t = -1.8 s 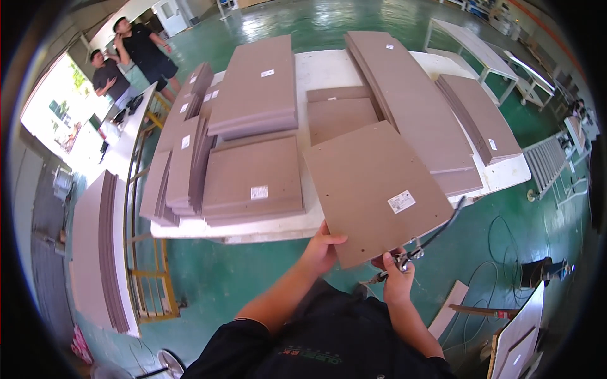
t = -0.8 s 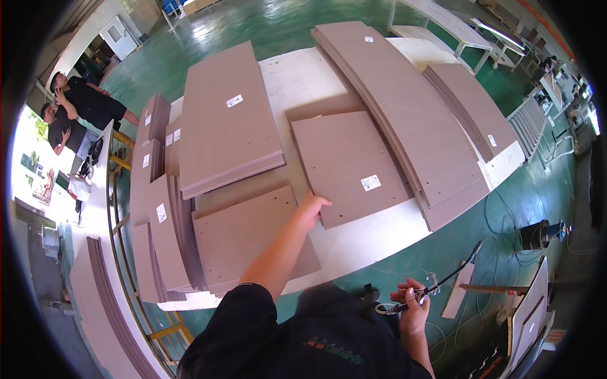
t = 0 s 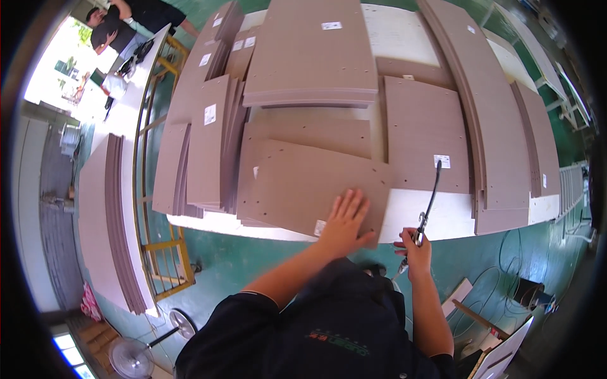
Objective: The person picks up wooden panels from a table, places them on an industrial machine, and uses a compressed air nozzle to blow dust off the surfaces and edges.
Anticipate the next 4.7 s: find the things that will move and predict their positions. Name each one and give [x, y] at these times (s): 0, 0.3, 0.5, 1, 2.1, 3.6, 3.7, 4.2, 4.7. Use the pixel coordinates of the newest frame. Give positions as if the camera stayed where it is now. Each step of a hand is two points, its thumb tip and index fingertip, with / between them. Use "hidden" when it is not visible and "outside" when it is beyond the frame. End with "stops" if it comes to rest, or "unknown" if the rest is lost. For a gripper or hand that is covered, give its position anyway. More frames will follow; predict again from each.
rectangular drilled panel with edge label: [315, 190] [333, 210] [345, 224] [406, 328] outside outside outside outside outside
compressed air gun with black nozzle: [419, 232] [404, 237] [410, 253] [402, 367] outside outside outside outside outside
left hand: [373, 234]/[367, 201] [291, 194]/[269, 175] [301, 201]/[282, 185] [410, 286]/[414, 277] outside outside outside outside outside
right hand: [405, 232]/[404, 231] [386, 240]/[393, 235] [391, 257]/[398, 250] [396, 360]/[401, 356] outside outside outside outside outside

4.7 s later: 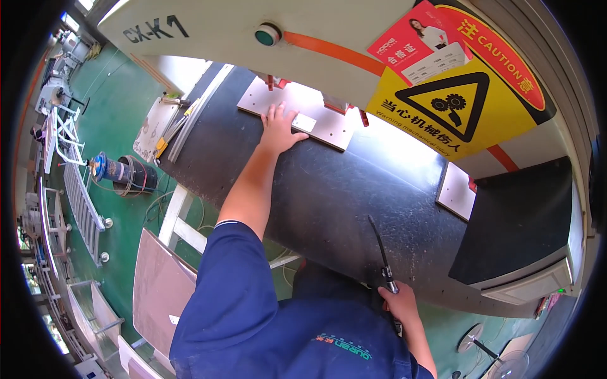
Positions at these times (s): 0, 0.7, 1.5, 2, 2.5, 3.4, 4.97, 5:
rectangular drilled panel with central label: [457, 191] [457, 191] [457, 191] [457, 191] [454, 185] [443, 268] [432, 270] [434, 269]
compressed air gun with black nozzle: [389, 278] [391, 280] [391, 290] [443, 308] [435, 327] [445, 320] stops
left hand: [305, 136]/[297, 111] [280, 92]/[257, 71] [291, 83]/[255, 45] [430, 226]/[431, 201] [431, 202]/[431, 175] [424, 291]/[427, 267] [463, 177]/[455, 162] [464, 176]/[457, 160]
right hand: [382, 290]/[386, 295] [382, 290]/[386, 296] [387, 301]/[388, 302] [435, 313]/[431, 322] [430, 335]/[425, 338] [437, 326]/[435, 330] [439, 319]/[436, 318] [440, 319]/[437, 319]

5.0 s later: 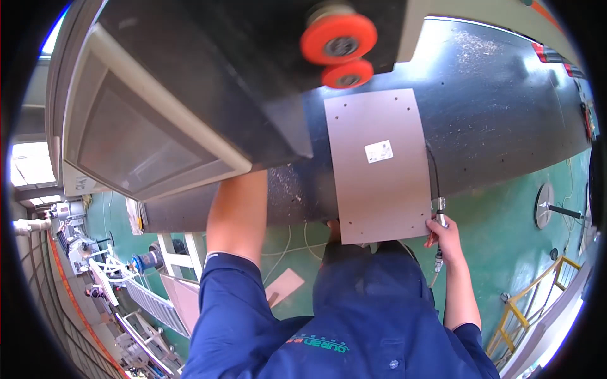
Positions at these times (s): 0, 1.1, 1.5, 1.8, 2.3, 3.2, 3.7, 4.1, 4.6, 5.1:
rectangular drilled panel with central label: [378, 167] [380, 164] [383, 165] [385, 162] [386, 163] [378, 163] [352, 112] [344, 99] [342, 102] [339, 98]
compressed air gun with black nozzle: [440, 211] [425, 222] [426, 223] [426, 223] [421, 223] [424, 218] [419, 216] [419, 222] [425, 220] [436, 216]
metal clamp with red lever: hidden [288, 55] [291, 53] [321, 54] [284, 52] [340, 45] [340, 45] hidden hidden hidden
left hand: [253, 75]/[245, 71] [243, 73]/[226, 70] [242, 60]/[224, 58] [265, 55]/[263, 60] [245, 65]/[220, 68] [309, 89]/[274, 69] [351, 181]/[343, 150] [346, 142]/[340, 114] [356, 141]/[349, 114] [352, 139]/[347, 114]
right hand: [430, 221]/[429, 221] [417, 228]/[417, 224] [418, 229]/[418, 226] [418, 228]/[419, 228] [415, 231]/[416, 231] [417, 227]/[416, 224] [410, 224]/[413, 224] [409, 232]/[413, 231] [413, 228]/[417, 232] [430, 228]/[437, 232]

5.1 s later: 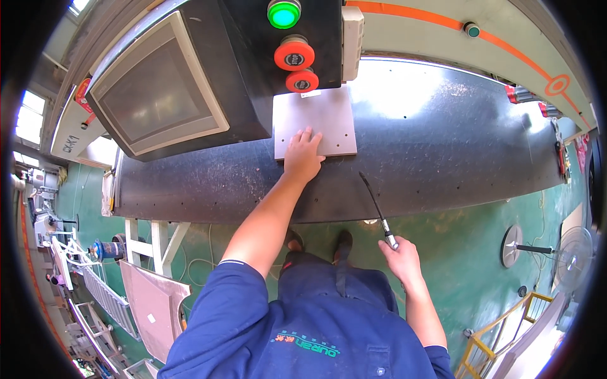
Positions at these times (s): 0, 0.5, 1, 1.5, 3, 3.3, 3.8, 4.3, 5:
rectangular drilled panel with edge label: hidden hidden hidden hidden [159, 129] [161, 136] [192, 166] [200, 173] [206, 186]
rectangular drilled panel with central label: [314, 117] [320, 122] [321, 121] [317, 121] [317, 148] stops
compressed air gun with black nozzle: [389, 234] [387, 250] [400, 237] [456, 173] [251, 194] [237, 185] [248, 200] [251, 202] [253, 206]
left hand: [320, 158]/[319, 135] [330, 116]/[314, 100] [323, 147]/[303, 120] [314, 160]/[304, 134] [193, 138]/[180, 131] [199, 148]/[186, 139] [173, 167]/[161, 154] [182, 182]/[167, 172] [186, 208]/[170, 201]
right hand: [382, 243]/[389, 250] [379, 258]/[384, 265] [390, 245]/[392, 254] [443, 171]/[442, 186] [248, 208]/[259, 214] [232, 197]/[242, 204] [244, 211]/[252, 217] [245, 211]/[252, 218] [246, 214]/[255, 222]

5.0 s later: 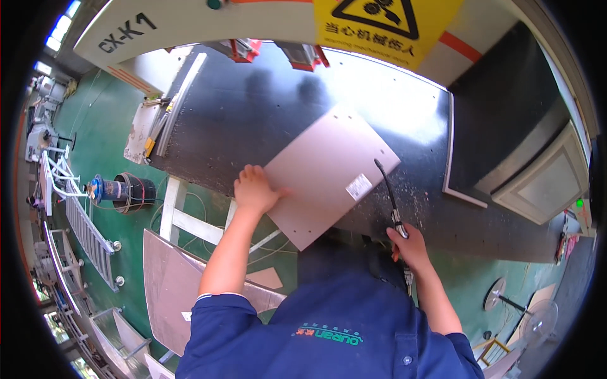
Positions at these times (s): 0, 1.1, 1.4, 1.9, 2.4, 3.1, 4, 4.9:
rectangular drilled panel with edge label: [327, 176] [302, 167] [301, 161] [311, 130] [304, 107] [272, 85] [270, 78] [269, 78]
compressed air gun with black nozzle: [399, 225] [406, 237] [406, 235] [406, 221] [399, 218] [400, 223] [408, 245] [409, 276]
left hand: [288, 193]/[262, 177] [285, 229]/[284, 191] [276, 212]/[256, 181] [322, 179]/[306, 155] [319, 141]/[301, 114] [284, 104]/[267, 84] [289, 108]/[274, 93] [287, 109]/[270, 91]
right hand: [390, 231]/[394, 240] [399, 244]/[403, 251] [400, 244]/[405, 250] [399, 230]/[404, 236] [392, 227]/[395, 232] [391, 231]/[395, 238] [401, 250]/[406, 264] [405, 281]/[410, 288]

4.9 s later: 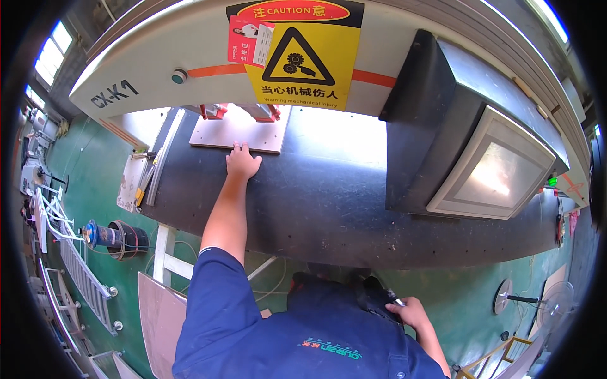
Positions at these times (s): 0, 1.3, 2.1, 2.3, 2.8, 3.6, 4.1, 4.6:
rectangular drilled panel with edge label: [241, 129] [258, 131] hidden hidden hidden hidden hidden hidden
rectangular drilled panel with central label: [436, 203] [436, 203] [427, 187] [420, 199] [420, 198] [422, 186] [424, 180] [425, 178]
compressed air gun with black nozzle: [395, 298] [387, 280] [440, 300] [445, 297] [443, 297] [434, 308] [441, 301] [441, 300]
left hand: [259, 157]/[244, 142] [226, 127]/[207, 108] [416, 231]/[420, 205] [416, 251]/[422, 227] [422, 217]/[410, 185] [434, 215]/[424, 184] [428, 207]/[427, 179] [429, 203]/[426, 176]
right hand: [390, 304]/[398, 310] [381, 290]/[387, 292] [432, 304]/[432, 315] [438, 301]/[440, 312] [436, 300]/[437, 310] [430, 313]/[429, 321] [436, 303]/[434, 314] [437, 301]/[434, 311]

